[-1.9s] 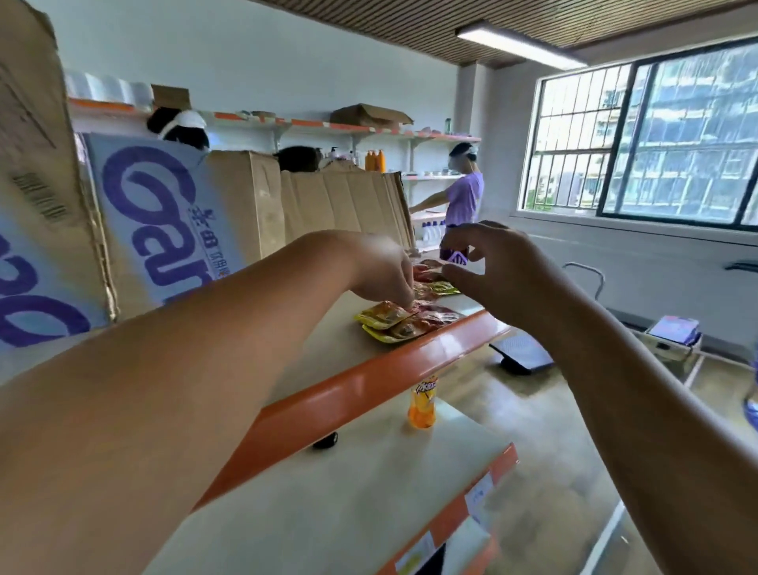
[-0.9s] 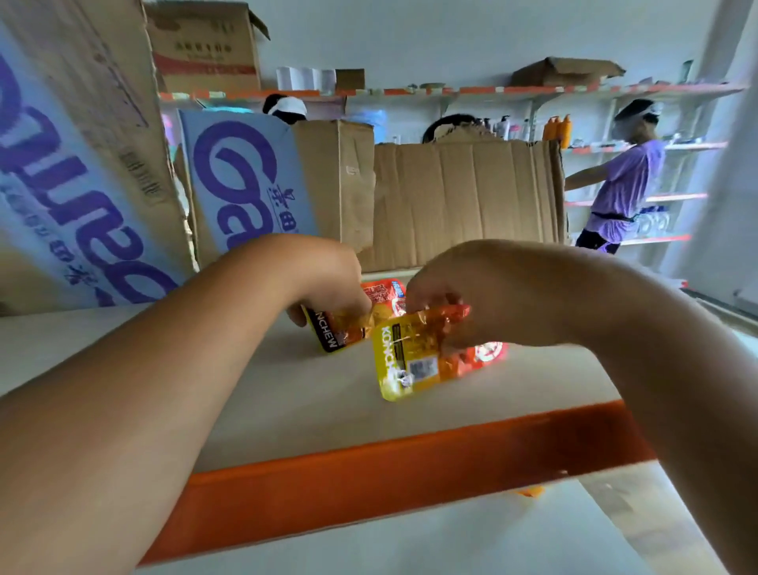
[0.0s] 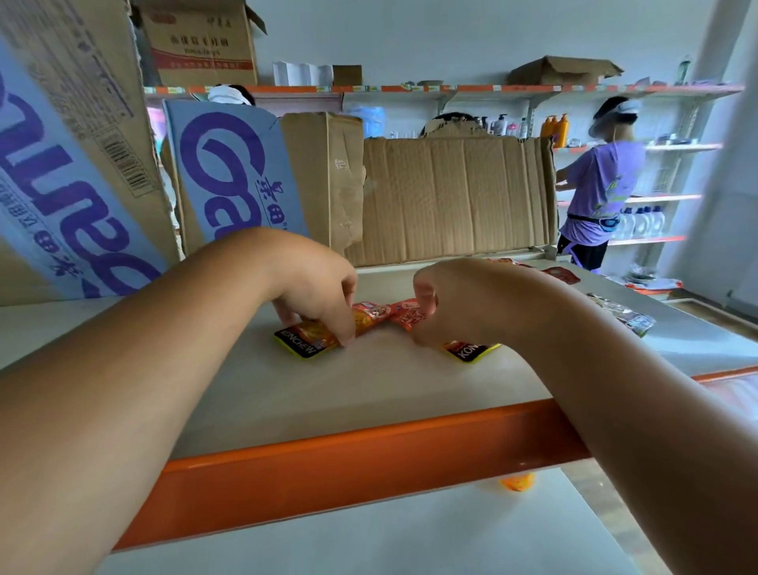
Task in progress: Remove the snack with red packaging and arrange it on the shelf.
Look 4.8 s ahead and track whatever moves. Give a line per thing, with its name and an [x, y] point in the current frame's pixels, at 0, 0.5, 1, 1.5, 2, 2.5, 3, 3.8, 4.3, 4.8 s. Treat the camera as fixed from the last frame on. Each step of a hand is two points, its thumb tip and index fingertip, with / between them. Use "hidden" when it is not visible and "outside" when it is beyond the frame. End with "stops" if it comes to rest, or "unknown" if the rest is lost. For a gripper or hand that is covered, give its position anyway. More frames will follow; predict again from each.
red snack packet: [330, 330] [330, 331] hidden hidden hidden hidden hidden hidden outside outside
red snack packet: [436, 328] [409, 298] [114, 302] hidden hidden hidden hidden outside outside outside
left hand: [355, 341]/[345, 313] [348, 342]/[341, 315] [40, 367]/[18, 292] unknown
right hand: [409, 332]/[422, 314] [407, 309]/[425, 304] [181, 315]/[198, 307] unknown

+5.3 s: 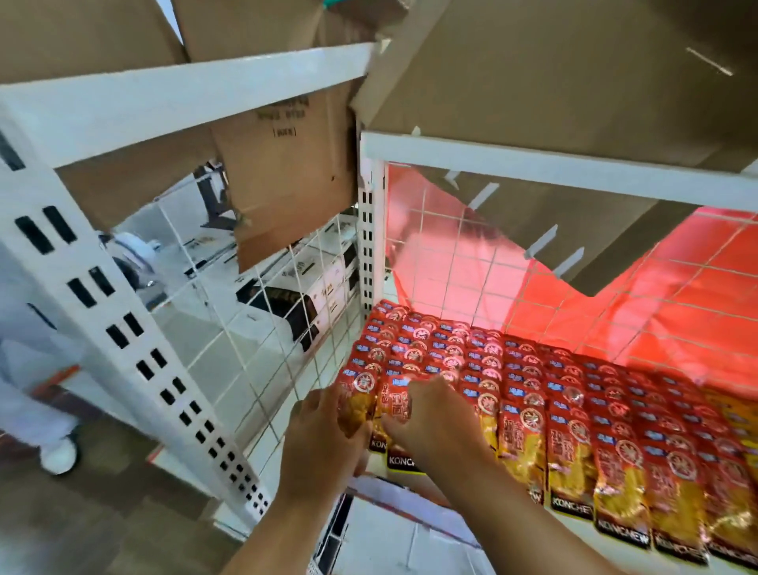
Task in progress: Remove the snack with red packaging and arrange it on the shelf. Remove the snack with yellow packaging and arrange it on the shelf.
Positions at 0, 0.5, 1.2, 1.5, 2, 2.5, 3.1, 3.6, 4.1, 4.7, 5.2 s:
red snack packet: [356, 401] [349, 403] [345, 407] [344, 410] [363, 428] [391, 455] hidden hidden hidden hidden hidden
red snack packet: [398, 415] [381, 417] [378, 422] [378, 423] [422, 444] [422, 444] hidden hidden hidden hidden hidden
left hand: [373, 421]/[343, 386] [365, 426]/[342, 395] [365, 425]/[340, 395] [363, 423]/[339, 395] [421, 380]/[403, 346] [695, 451]/[665, 395] unknown
right hand: [381, 415]/[408, 406] [367, 408]/[395, 399] [365, 413]/[389, 399] [372, 407]/[397, 395] [433, 382]/[450, 350] [733, 484]/[738, 432] unknown

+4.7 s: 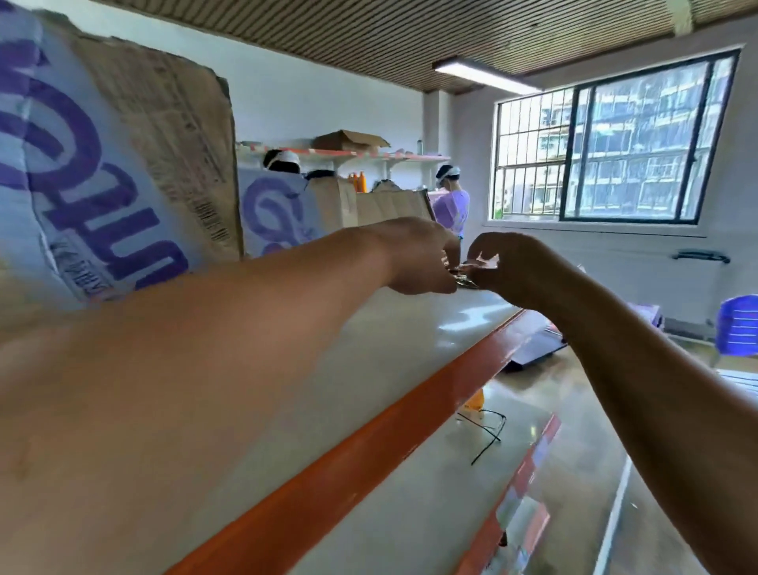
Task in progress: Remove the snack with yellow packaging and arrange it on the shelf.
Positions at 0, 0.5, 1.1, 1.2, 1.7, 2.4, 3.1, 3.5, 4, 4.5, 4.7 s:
yellow snack packet: hidden [485, 279] [472, 285] [471, 287] [451, 301] [421, 280] [428, 293] [436, 287] [392, 281] outside hidden
yellow snack packet: hidden [499, 279] [495, 279] [493, 273] [494, 266] [482, 278] [483, 279] [486, 276] [449, 274] [50, 489] hidden
left hand: [456, 281]/[458, 262] [478, 279]/[469, 275] [462, 279]/[463, 283] [466, 278]/[461, 282] [478, 284]/[453, 281] [409, 261]/[423, 261] [446, 299]/[424, 289] [438, 300]/[432, 283] [391, 314]/[386, 278] outside unknown
right hand: [465, 274]/[464, 268] [481, 263]/[482, 258] [502, 286]/[475, 274] [496, 279]/[477, 274] [491, 247]/[479, 245] [476, 290]/[468, 278] [479, 290]/[469, 277] [477, 289]/[473, 275] [433, 289]/[432, 270] [48, 503]/[62, 443] unknown

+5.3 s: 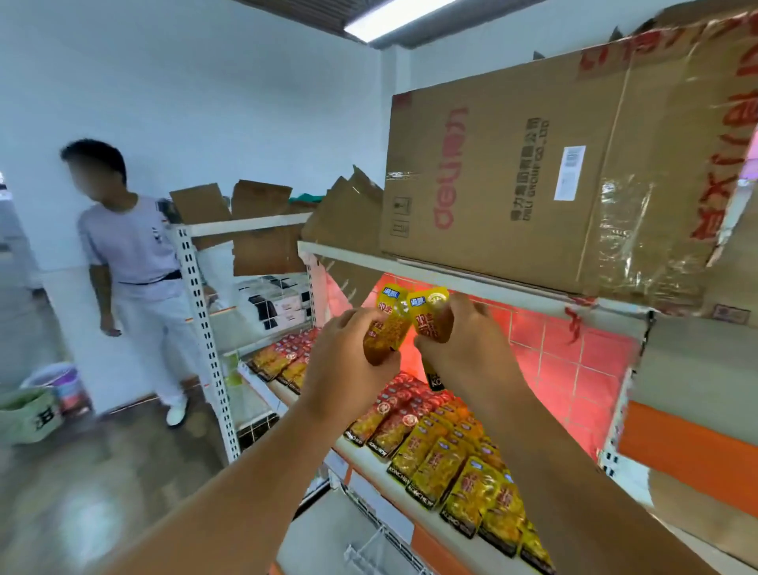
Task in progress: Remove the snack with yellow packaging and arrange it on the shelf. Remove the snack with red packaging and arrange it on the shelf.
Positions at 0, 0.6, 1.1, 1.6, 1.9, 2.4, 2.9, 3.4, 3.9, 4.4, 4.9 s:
yellow snack packet: [386, 325] [423, 373] [474, 473] [499, 510] [503, 511] [503, 518] [503, 518] [490, 507] [490, 507] [490, 507] hidden
yellow snack packet: [432, 328] [458, 376] [505, 490] [538, 536] [542, 531] [543, 533] [543, 532] [535, 532] [535, 532] [535, 532] hidden
left hand: [399, 356]/[385, 317] [433, 392]/[423, 355] [482, 495]/[485, 458] [509, 535]/[512, 510] [502, 546]/[507, 522] [503, 544]/[513, 531] [508, 554]/[514, 527] [501, 511]/[512, 487] [516, 350]/[536, 320] [654, 319]/[699, 273] unknown
right hand: [416, 335]/[436, 312] [442, 381]/[460, 363] [493, 484]/[517, 479] [522, 524]/[552, 529] [526, 520]/[560, 525] [527, 519]/[562, 530] [528, 519]/[564, 536] [522, 484]/[546, 495] [519, 292]/[540, 297] [699, 286]/[730, 290] unknown

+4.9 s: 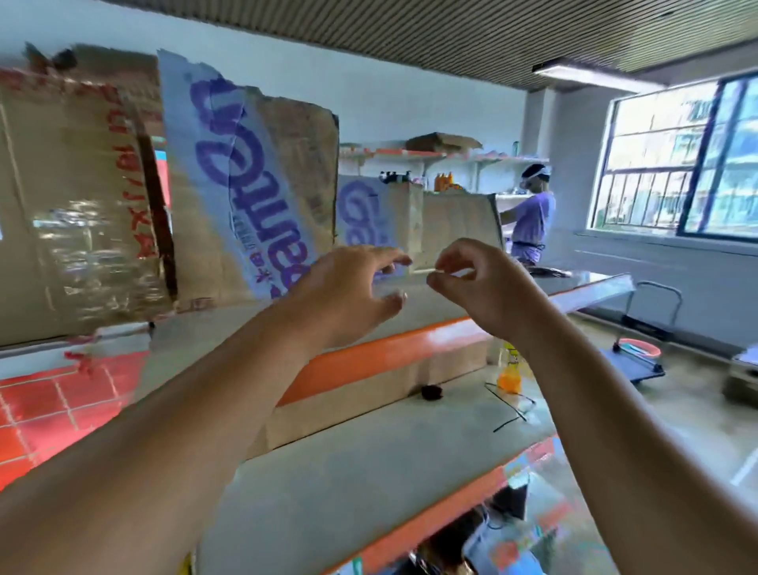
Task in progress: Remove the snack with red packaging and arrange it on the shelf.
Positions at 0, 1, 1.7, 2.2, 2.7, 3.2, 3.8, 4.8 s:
red snack packet: hidden hidden [519, 258] [498, 260] [494, 263] [485, 241] [465, 261] [460, 285]
red snack packet: hidden hidden [539, 255] [520, 261] [502, 265] [498, 267] [496, 262] [516, 270]
left hand: [408, 290]/[413, 250] [499, 250]/[502, 237] [518, 253]/[515, 248] [499, 270]/[491, 274] [495, 273]/[493, 264] [470, 226]/[478, 231] [464, 234]/[469, 240] [482, 282]/[454, 275]
right hand: [423, 276]/[437, 275] [523, 243]/[531, 243] [529, 245]/[536, 242] [511, 270]/[506, 264] [509, 269]/[495, 265] [507, 275]/[497, 259] [502, 259]/[490, 258] [507, 275]/[509, 266]

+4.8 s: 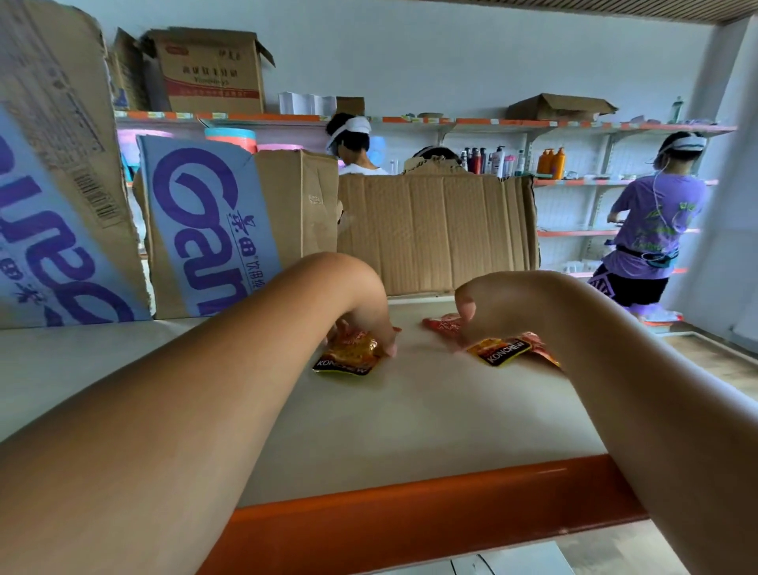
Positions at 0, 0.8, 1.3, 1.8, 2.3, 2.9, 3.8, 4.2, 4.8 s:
red snack packet: [354, 349] [167, 258] hidden hidden hidden outside outside outside outside
red snack packet: [476, 339] [288, 258] hidden hidden outside outside outside outside outside
left hand: [394, 352]/[361, 325] [178, 306]/[172, 254] unknown
right hand: [448, 348]/[468, 325] [296, 295]/[300, 269] outside unknown

